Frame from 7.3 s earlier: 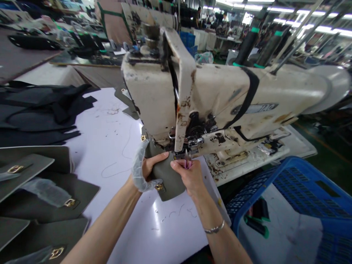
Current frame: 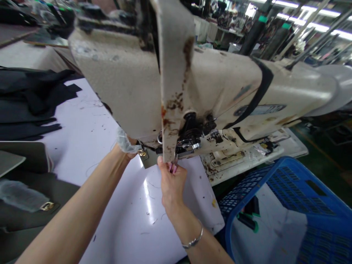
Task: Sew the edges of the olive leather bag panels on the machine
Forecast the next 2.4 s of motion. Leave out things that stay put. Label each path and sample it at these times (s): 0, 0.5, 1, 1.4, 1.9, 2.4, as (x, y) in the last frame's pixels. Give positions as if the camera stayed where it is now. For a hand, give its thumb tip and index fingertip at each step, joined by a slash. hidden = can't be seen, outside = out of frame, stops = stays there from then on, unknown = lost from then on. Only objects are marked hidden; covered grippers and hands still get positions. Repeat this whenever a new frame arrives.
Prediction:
olive leather panel with wrapped handle: (145, 154) (143, 153) (127, 146) (115, 182) (121, 179) (109, 182)
pink thread snips: (173, 166) (170, 165) (172, 166) (180, 167) (181, 165) (182, 163)
right hand: (161, 157)/(162, 173) (160, 154)/(161, 171) (161, 155)/(161, 170) (167, 163)/(174, 178) (168, 163)/(173, 178) (167, 162)/(168, 171)

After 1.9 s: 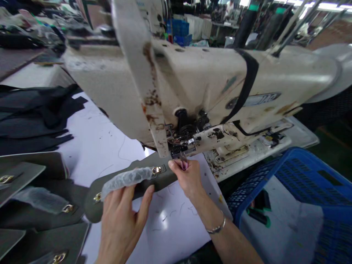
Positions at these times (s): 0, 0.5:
olive leather panel with wrapped handle: (128, 180) (117, 183)
left hand: (153, 192)/(144, 175) (165, 166)/(163, 157)
right hand: (171, 162)/(176, 175) (170, 161)/(172, 169)

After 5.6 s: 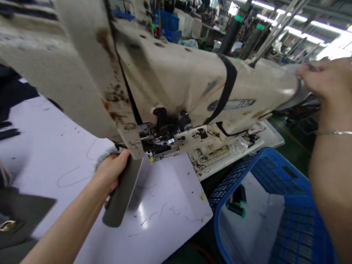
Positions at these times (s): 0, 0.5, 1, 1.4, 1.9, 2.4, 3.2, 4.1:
olive leather panel with wrapped handle: (124, 187) (97, 149) stops
olive leather panel with wrapped handle: hidden outside outside outside (61, 217) (68, 228) (110, 147) (105, 140)
pink thread snips: hidden hidden (224, 172) (184, 199) (136, 216) (143, 194) (162, 168) (155, 167)
left hand: (140, 147)/(135, 148) (90, 188)/(96, 174) outside outside (55, 194)/(61, 206) unknown

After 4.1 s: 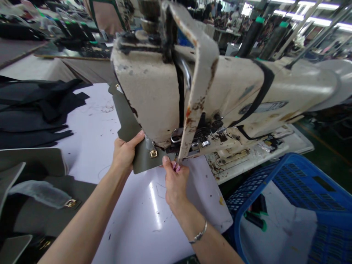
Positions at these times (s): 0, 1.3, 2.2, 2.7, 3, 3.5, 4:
olive leather panel with wrapped handle: (137, 147) (137, 147) (137, 147) (144, 144) (128, 145) (118, 151) (113, 87)
olive leather panel with wrapped handle: (142, 139) (115, 155) (126, 183) (133, 187) (133, 187) (133, 187) (141, 180)
pink thread snips: (177, 166) (182, 162) (187, 161) (175, 176) (153, 171) (154, 161) (179, 170)
right hand: (165, 157)/(166, 173) (167, 157)/(175, 170) (175, 159)/(181, 173) (156, 177)/(156, 170) (153, 155)/(141, 162) (156, 151)/(152, 150) (167, 167)/(165, 168)

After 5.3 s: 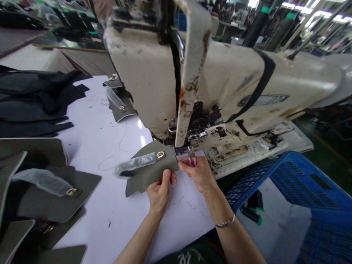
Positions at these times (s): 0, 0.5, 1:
pink thread snips: (192, 158) (192, 160) (186, 165)
right hand: (174, 164)/(175, 165) (178, 164)/(177, 160) (176, 165)/(176, 176)

